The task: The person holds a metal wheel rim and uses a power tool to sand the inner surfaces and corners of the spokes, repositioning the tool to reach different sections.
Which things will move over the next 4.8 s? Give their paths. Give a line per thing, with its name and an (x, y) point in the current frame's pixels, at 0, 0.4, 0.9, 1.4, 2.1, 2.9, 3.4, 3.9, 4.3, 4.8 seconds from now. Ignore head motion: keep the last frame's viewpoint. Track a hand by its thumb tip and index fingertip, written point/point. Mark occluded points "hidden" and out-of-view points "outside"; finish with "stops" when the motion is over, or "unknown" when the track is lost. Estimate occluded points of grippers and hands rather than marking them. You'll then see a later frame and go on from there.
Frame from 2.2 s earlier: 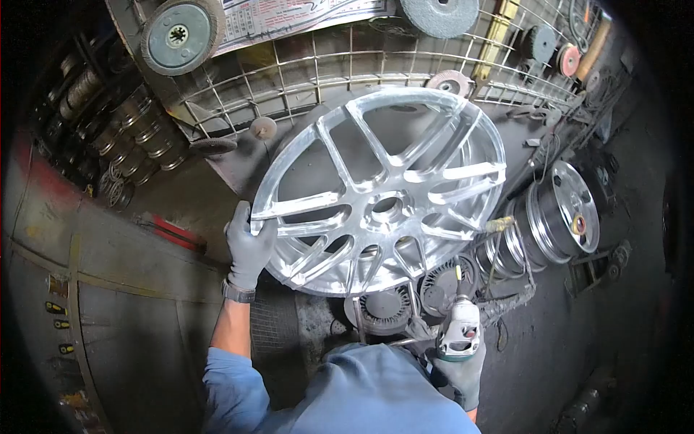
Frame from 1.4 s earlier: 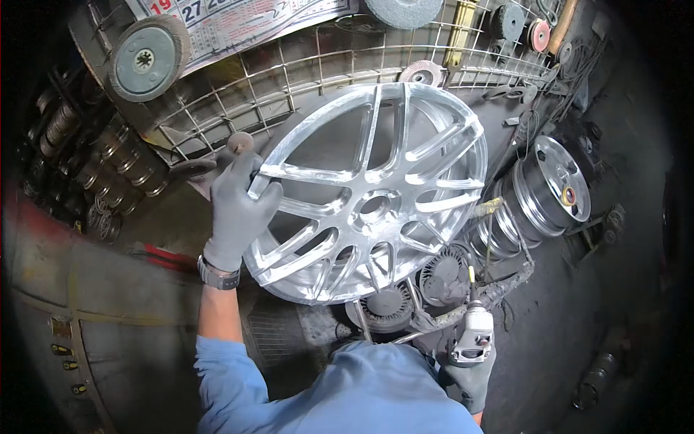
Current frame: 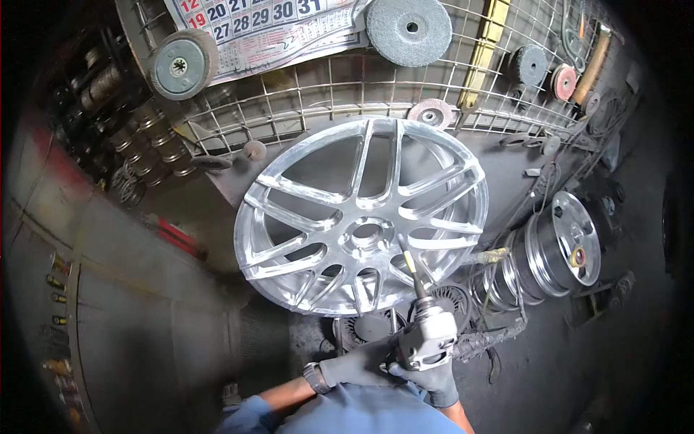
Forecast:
power grinder with sanding tip: (428, 328) (421, 306) (396, 285) (391, 280) (388, 281) (383, 282) (386, 285) (384, 283) (394, 281) (392, 280)
left hand: (395, 384)/(408, 341) (405, 356)/(397, 293) (388, 332)/(404, 278) (382, 323)/(398, 270) (390, 323)/(394, 268) (389, 319)/(392, 276) (392, 322)/(390, 278) (392, 320)/(390, 277) (399, 317)/(392, 276) unknown
right hand: (388, 369)/(402, 338) (392, 349)/(403, 313) (373, 326)/(390, 284) (369, 312)/(383, 284) (372, 312)/(382, 282) (367, 314)/(384, 274) (374, 312)/(390, 275) (373, 311)/(380, 283) (380, 311)/(385, 280) (376, 315)/(391, 270)

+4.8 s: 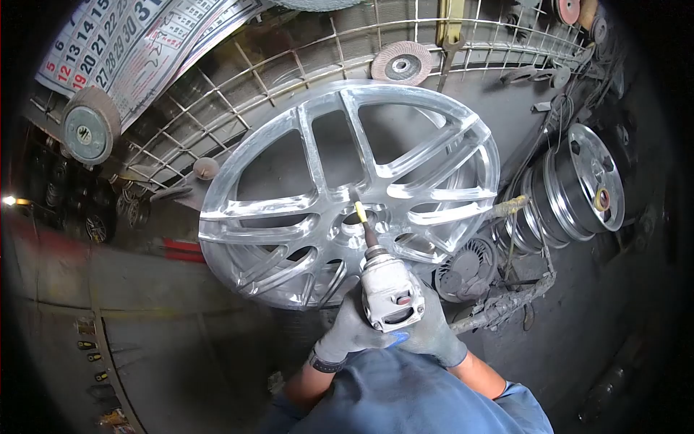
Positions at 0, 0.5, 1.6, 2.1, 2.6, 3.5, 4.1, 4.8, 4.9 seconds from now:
power grinder with sanding tip: (389, 286) (387, 288) (381, 298) (382, 290) (385, 289) (371, 296) stops
right hand: (376, 329)/(386, 274) (374, 334)/(375, 287) (369, 339)/(369, 297) (375, 329)/(378, 288) (375, 333)/(378, 281) (372, 349)/(376, 269) (371, 354)/(385, 275) (374, 359)/(390, 281) (373, 358)/(390, 279)

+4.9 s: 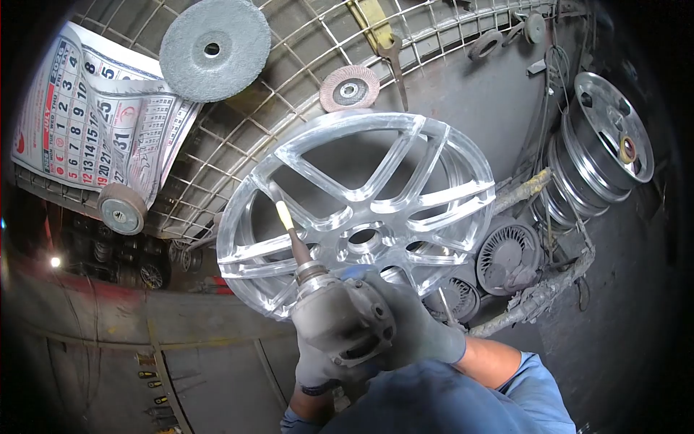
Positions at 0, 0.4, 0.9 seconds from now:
right hand: (344, 365)/(355, 296) (347, 362)/(352, 289) (352, 358)/(349, 275)

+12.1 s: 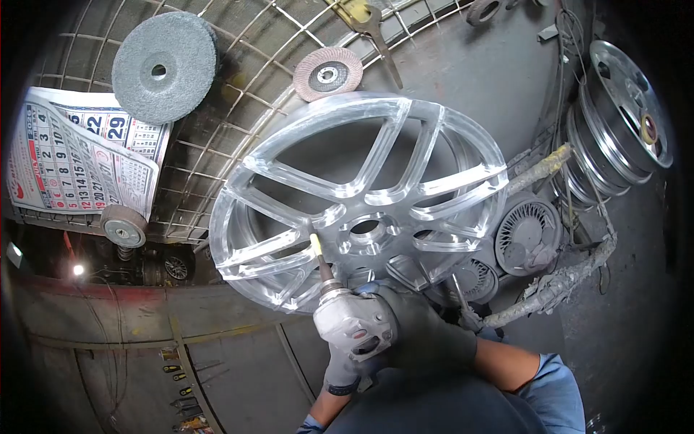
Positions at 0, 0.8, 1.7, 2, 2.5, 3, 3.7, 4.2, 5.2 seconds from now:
power grinder with sanding tip: (351, 319) (350, 318) (311, 339) (300, 336) (315, 336) (353, 317) (317, 341) (310, 341) (311, 341)
right hand: (366, 360)/(364, 297) (368, 358)/(361, 307) (341, 358)/(330, 309) (340, 362)/(328, 307) (345, 355)/(335, 310) (362, 356)/(362, 303) (347, 364)/(341, 311) (338, 359)/(334, 314) (343, 357)/(339, 315)

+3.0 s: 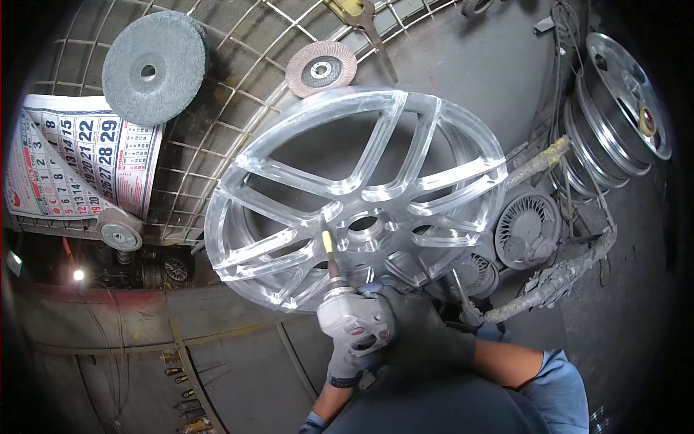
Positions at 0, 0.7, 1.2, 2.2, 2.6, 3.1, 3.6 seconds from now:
power grinder with sanding tip: (352, 316) (317, 341) (309, 342) (310, 341) (298, 342) (336, 334) (340, 327)
left hand: (358, 322)/(369, 308) (313, 330)/(334, 312) (290, 330)/(309, 304) (306, 337)/(322, 312) (288, 336)/(306, 305) (335, 334)/(346, 313) (334, 329)/(350, 313)
right hand: (363, 355)/(361, 302) (348, 364)/(340, 310) (338, 360)/(333, 314) (344, 357)/(338, 314) (337, 355)/(336, 314) (363, 356)/(348, 322) (359, 355)/(352, 307)

